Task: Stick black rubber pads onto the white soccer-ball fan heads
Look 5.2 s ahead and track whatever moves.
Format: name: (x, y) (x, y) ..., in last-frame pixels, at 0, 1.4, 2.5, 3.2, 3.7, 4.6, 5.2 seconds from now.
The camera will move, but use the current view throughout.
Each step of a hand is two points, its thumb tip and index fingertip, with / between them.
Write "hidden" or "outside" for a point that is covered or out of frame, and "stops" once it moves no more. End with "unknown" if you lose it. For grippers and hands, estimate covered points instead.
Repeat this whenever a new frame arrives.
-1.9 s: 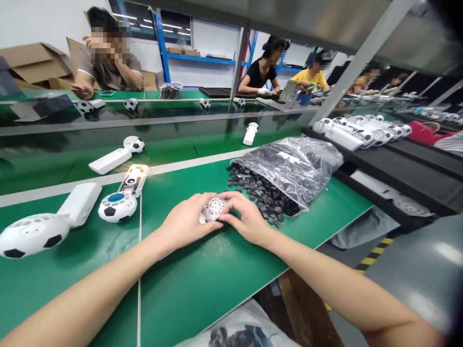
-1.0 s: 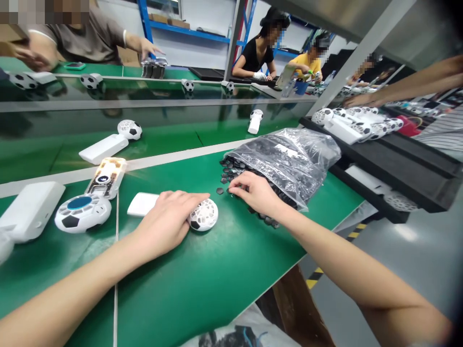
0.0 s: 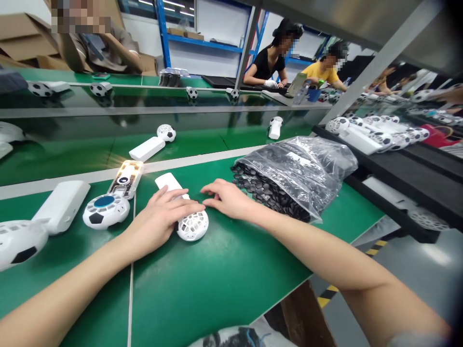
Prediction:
white soccer-ball handheld fan: (187, 213) (193, 202) (198, 201) (200, 203) (198, 204) (200, 201) (197, 197)
left hand: (169, 215)/(202, 209) (210, 227)/(210, 193) (212, 227)/(212, 197) (202, 228)/(209, 199) (207, 228)/(210, 199) (203, 225)/(211, 203) (204, 224)/(202, 196)
right hand: (205, 203)/(201, 194) (209, 224)/(209, 227) (238, 186)/(232, 189) (231, 209)/(223, 210) (209, 225)/(211, 222) (205, 223)/(212, 221) (238, 185)/(237, 187)

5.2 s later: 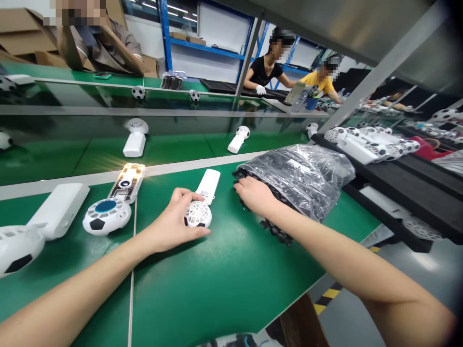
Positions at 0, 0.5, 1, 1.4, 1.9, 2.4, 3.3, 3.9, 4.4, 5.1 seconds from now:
white soccer-ball handheld fan: (201, 203) (204, 206) (203, 207) (201, 207) (201, 207) (195, 171) (216, 141) stops
white soccer-ball handheld fan: (135, 139) (135, 139) (135, 139) (135, 139) (135, 139) (135, 139) (193, 127) (207, 209) (216, 211) (219, 211)
left hand: (207, 232)/(205, 202) (192, 225)/(205, 203) (191, 227)/(206, 203) (203, 226)/(204, 202) (200, 220)/(205, 203) (188, 193)/(193, 173) (205, 140)/(196, 136) (184, 238)/(193, 205) (214, 217)/(220, 186) (228, 226)/(224, 194)
right hand: (240, 191)/(239, 193) (235, 203)/(234, 204) (218, 219)/(212, 218) (211, 216)/(211, 216) (205, 218)/(211, 219) (232, 203)/(234, 204) (248, 209)/(238, 204) (247, 203)/(246, 205) (250, 209)/(244, 209) (224, 220)/(224, 196)

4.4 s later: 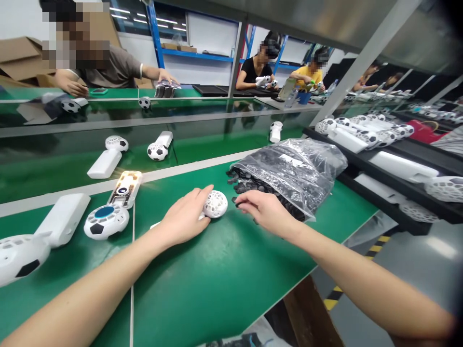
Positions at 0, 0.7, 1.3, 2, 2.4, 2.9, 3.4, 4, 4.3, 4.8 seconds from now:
white soccer-ball handheld fan: (208, 208) (208, 207) (210, 212) (204, 203) (203, 205) (201, 205) stops
small black rubber pad: hidden hidden hidden (231, 199) (225, 210) (224, 210) (223, 209) (216, 215) (214, 215) hidden
left hand: (208, 216)/(212, 186) (222, 222)/(216, 193) (218, 223)/(220, 197) (192, 208)/(219, 196) (194, 210)/(218, 195) (197, 216)/(217, 192) (218, 224)/(218, 194) (222, 223)/(217, 194) (220, 223)/(216, 196) (218, 227)/(216, 202)
right hand: (242, 204)/(236, 205) (217, 217)/(215, 194) (230, 200)/(227, 194) (237, 200)/(230, 202) (229, 211)/(224, 212) (229, 214)/(227, 213) (227, 214)/(225, 214) (222, 214)/(222, 215) (218, 218)/(221, 214) (228, 182)/(227, 179)

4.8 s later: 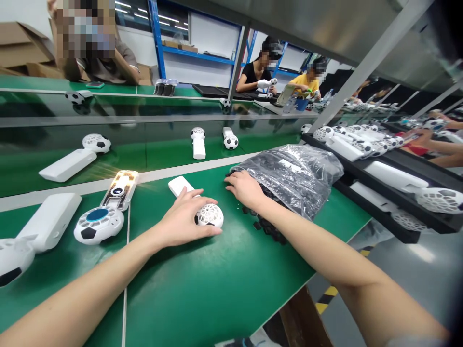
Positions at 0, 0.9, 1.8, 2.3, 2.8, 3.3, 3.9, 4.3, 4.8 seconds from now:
white soccer-ball handheld fan: (201, 208) (200, 209) (201, 212) (202, 210) (203, 207) (199, 204) (193, 203) stops
left hand: (218, 233)/(216, 206) (197, 233)/(212, 207) (212, 244)/(214, 221) (209, 234)/(217, 203) (205, 234)/(211, 209) (190, 224)/(199, 199) (198, 219)/(199, 199) (195, 219)/(199, 199) (194, 218)/(199, 199)
right hand: (228, 185)/(226, 182) (221, 220)/(221, 222) (210, 228)/(210, 226) (206, 229)/(205, 206) (229, 180)/(230, 180) (239, 177)/(234, 178) (199, 213)/(201, 213) (198, 218)/(203, 216) (197, 215)/(202, 212)

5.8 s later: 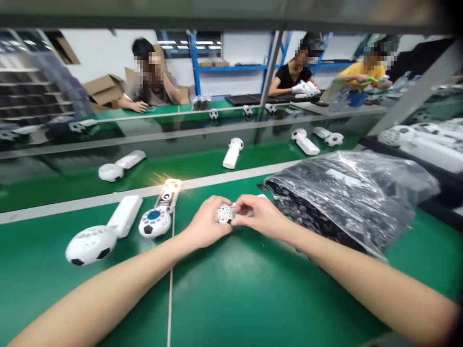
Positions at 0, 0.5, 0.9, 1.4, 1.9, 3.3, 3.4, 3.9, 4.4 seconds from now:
white soccer-ball handheld fan: (230, 211) (180, 145) (243, 156) stops
white soccer-ball handheld fan: (121, 167) (121, 167) (143, 148) (222, 205) (256, 236) (247, 219) (244, 218) stops
left hand: (228, 222)/(231, 204) (177, 151)/(172, 152) (150, 162)/(145, 156) (225, 218)/(218, 195) (259, 255)/(255, 220) (228, 219)/(254, 210) (226, 218)/(253, 209) (256, 242)/(250, 208) (253, 237)/(250, 207)
right hand: (235, 222)/(240, 214) (289, 221)/(282, 211) (303, 217)/(285, 216) (285, 220)/(277, 219) (285, 239)/(282, 239) (274, 202)/(270, 204) (276, 203)/(271, 204) (255, 235)/(257, 233) (253, 234)/(254, 214)

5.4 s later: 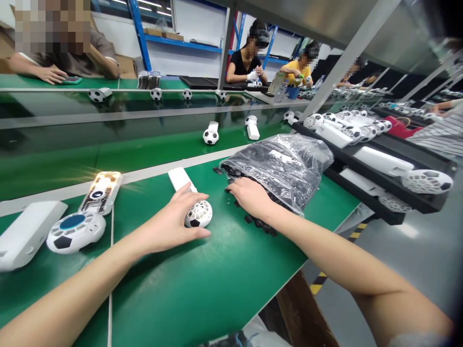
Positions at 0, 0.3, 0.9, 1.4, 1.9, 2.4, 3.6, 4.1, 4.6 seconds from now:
white soccer-ball handheld fan: (193, 202) (196, 203) (197, 203) (195, 198) (195, 195) (197, 198) (165, 137) (137, 124) (137, 124)
white soccer-ball handheld fan: (20, 241) (20, 241) (20, 241) (20, 241) (20, 241) (20, 241) hidden hidden (139, 310)
left hand: (206, 228)/(208, 198) (197, 228)/(210, 203) (205, 225)/(210, 207) (198, 224)/(206, 203) (192, 219)/(202, 194) (185, 219)/(202, 196) (166, 149)/(152, 119) unknown
right hand: (234, 191)/(229, 191) (225, 203)/(219, 205) (205, 222)/(211, 219) (227, 189)/(224, 190) (234, 191)/(231, 190) (227, 196)/(222, 197) (232, 192)/(229, 184) (216, 184)/(211, 181) (219, 184)/(213, 186)

